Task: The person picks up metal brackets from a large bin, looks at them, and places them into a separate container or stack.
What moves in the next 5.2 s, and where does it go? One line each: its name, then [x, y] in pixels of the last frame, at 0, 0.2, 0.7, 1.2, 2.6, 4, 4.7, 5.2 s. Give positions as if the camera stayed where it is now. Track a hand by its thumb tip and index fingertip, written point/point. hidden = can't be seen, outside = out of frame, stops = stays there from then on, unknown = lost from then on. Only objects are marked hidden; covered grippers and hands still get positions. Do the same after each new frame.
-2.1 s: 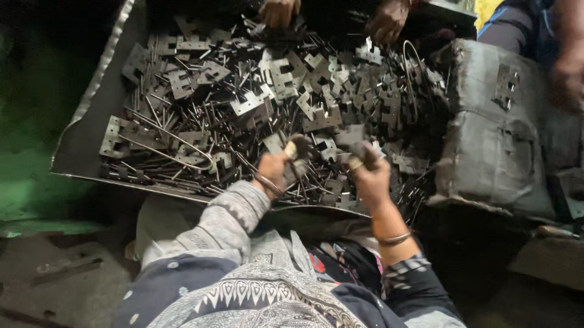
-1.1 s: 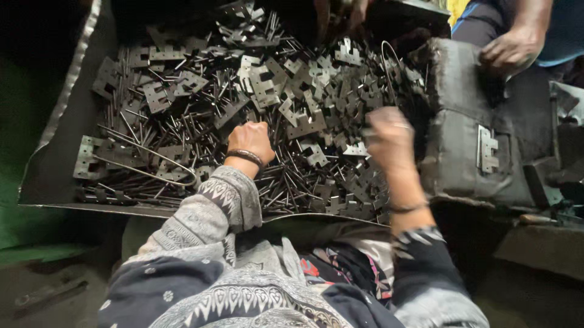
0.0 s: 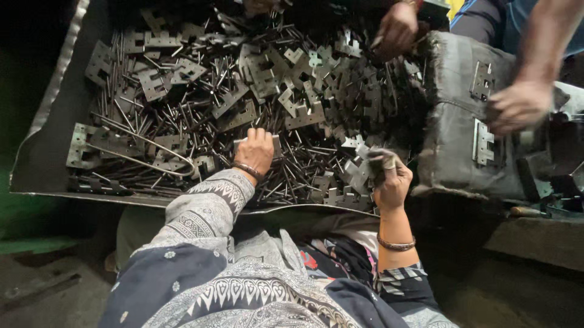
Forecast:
notched steel hinge leaf: [257, 145] [254, 138] [303, 139] [478, 126] [474, 133] [474, 133] hidden hidden
notched steel hinge leaf: [361, 168] [385, 156] [318, 146] [484, 129] [479, 135] [479, 135] hidden hidden
notched steel hinge leaf: hidden hidden hidden hidden hidden [254, 95] [296, 156] [303, 161]
notched steel hinge leaf: hidden hidden hidden hidden hidden [356, 165] [366, 164] [315, 154]
left hand: [265, 144]/[265, 142] [264, 140]/[266, 131] [305, 137]/[314, 141] [301, 118]/[300, 107] [325, 148]/[330, 151] [261, 123]/[254, 87] [289, 173]/[286, 161] [290, 141]/[311, 141]
right hand: [381, 157]/[377, 154] [384, 149]/[384, 143] [320, 162]/[317, 140] [471, 133]/[482, 109] [334, 178]/[329, 156] [360, 165]/[360, 150] [381, 156]/[383, 147] [320, 166]/[322, 147]

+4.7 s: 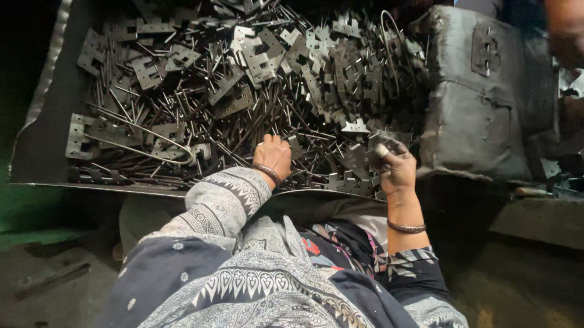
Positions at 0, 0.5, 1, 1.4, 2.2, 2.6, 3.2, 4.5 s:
notched steel hinge leaf: [292, 146] [300, 153] [497, 121] [480, 131] hidden hidden hidden hidden
notched steel hinge leaf: [365, 157] [312, 145] [503, 123] [488, 133] hidden hidden hidden hidden
notched steel hinge leaf: [235, 102] [235, 102] [244, 92] [283, 115] [255, 129] [175, 118] [269, 170] [488, 109]
notched steel hinge leaf: hidden hidden hidden hidden [361, 165] [332, 160] [360, 165] [491, 115]
left hand: [284, 163]/[281, 150] [286, 130]/[308, 130] [252, 125]/[243, 104] [270, 120]/[261, 116] [245, 128]/[243, 123] [195, 149]/[206, 91] [260, 161]/[258, 161] [244, 108]/[242, 99]
right hand: [381, 148]/[384, 138] [317, 157]/[320, 137] [484, 133]/[509, 125] [369, 156]/[374, 134] [376, 154]/[374, 142] [348, 160]/[348, 146] [371, 148]/[369, 142] [479, 130]/[494, 107]

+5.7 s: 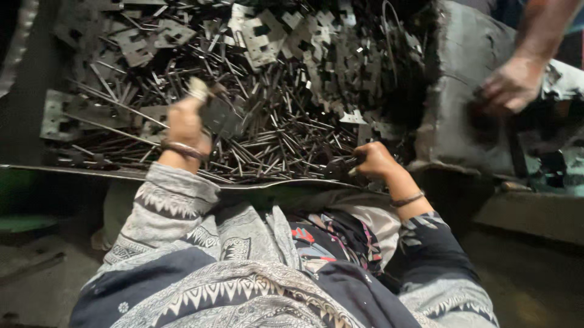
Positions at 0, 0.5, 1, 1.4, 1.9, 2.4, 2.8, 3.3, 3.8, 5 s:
notched steel hinge leaf: [217, 114] [181, 113] [233, 107] [217, 86] [274, 155] [487, 107] [459, 123] stops
notched steel hinge leaf: [345, 166] [335, 117] [343, 136] [351, 128] [283, 167] [492, 110] [466, 125] stops
notched steel hinge leaf: hidden hidden hidden hidden [223, 129] [230, 148] [241, 123] [248, 125] hidden [274, 146]
notched steel hinge leaf: hidden hidden hidden hidden hidden hidden hidden [327, 98] [307, 124] [319, 142]
left hand: [203, 90]/[209, 93] [195, 84]/[216, 75] [248, 111]/[242, 105] [222, 99]/[224, 91] [295, 139]/[302, 138] [230, 145]/[205, 118] [255, 133]/[255, 114] [262, 129]/[252, 123] [261, 143]/[259, 136] [268, 135]/[274, 127]
right hand: [355, 171]/[353, 154] [347, 115]/[348, 110] [362, 135]/[354, 127] [356, 143]/[352, 130] [302, 170]/[293, 143] [481, 118]/[498, 96] [321, 124]/[312, 98] [347, 110]/[353, 98] [315, 136]/[324, 121] [321, 143]/[322, 104]

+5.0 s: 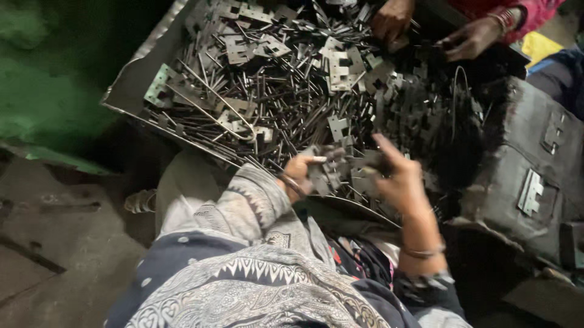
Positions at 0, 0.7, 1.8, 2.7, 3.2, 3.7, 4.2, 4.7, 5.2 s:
U-shaped wire tool: [212, 102] [212, 102] [212, 102] [212, 102] [221, 109] [312, 161] [267, 120] [156, 115] [178, 120]
notched steel hinge leaf: [327, 166] [520, 174] hidden hidden hidden hidden hidden hidden hidden
notched steel hinge leaf: [367, 171] [522, 179] hidden hidden hidden hidden hidden hidden hidden
left hand: [321, 156]/[328, 150] [270, 174]/[266, 162] [280, 122]/[272, 117] [251, 127]/[229, 121] [249, 118]/[245, 118] [337, 215]/[338, 196] [237, 127]/[238, 117] [235, 146]/[229, 129] [203, 128]/[196, 112]
right hand: [369, 172]/[377, 139] [513, 187]/[531, 171] [335, 155]/[342, 128] [366, 158]/[375, 143] [339, 167]/[346, 150] [333, 167]/[330, 147] [318, 152]/[321, 112] [252, 140]/[232, 116] [288, 147]/[275, 115]

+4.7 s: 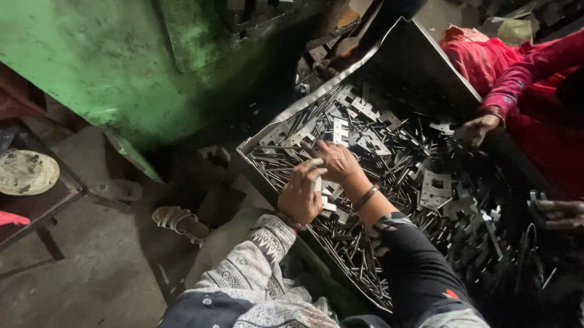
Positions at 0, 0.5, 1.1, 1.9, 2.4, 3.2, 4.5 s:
U-shaped wire tool: [308, 149] [320, 157] [416, 220] [316, 127] [385, 209] [351, 178] [369, 155]
left hand: [317, 180]/[323, 166] [297, 157]/[299, 142] [319, 179]/[319, 174] [334, 188]/[314, 180] [275, 139]/[273, 126] [260, 133]/[264, 120] [262, 133]/[269, 122]
right hand: [316, 174]/[307, 148] [349, 192]/[346, 160] [447, 272]/[447, 231] [352, 173]/[333, 144] [435, 266]/[426, 223] [377, 213]/[356, 191] [404, 192]/[388, 156]

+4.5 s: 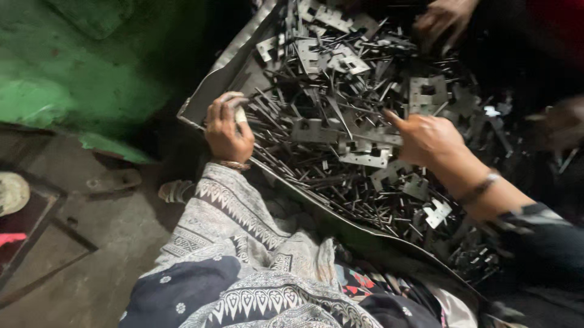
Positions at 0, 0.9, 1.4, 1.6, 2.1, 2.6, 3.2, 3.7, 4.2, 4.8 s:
U-shaped wire tool: [356, 117] [433, 151] [314, 71] [342, 69] [410, 148] [435, 147] [365, 80] [376, 127] [414, 151] [316, 138]
left hand: [239, 112]/[243, 99] [243, 108]/[240, 97] [256, 125]/[256, 105] [257, 125]/[257, 107] [252, 114]/[252, 102] [254, 112]/[250, 104] [257, 117]/[253, 103] [256, 107]/[253, 95] [257, 104]/[252, 90] [269, 127]/[273, 100]
right hand: [410, 145]/[387, 107] [435, 200]/[463, 170] [340, 88]/[353, 57] [379, 95]/[372, 67] [446, 191]/[445, 151] [431, 191]/[462, 164] [370, 103]/[393, 83] [411, 189]/[424, 148] [413, 203]/[436, 176] [365, 183]/[363, 144]

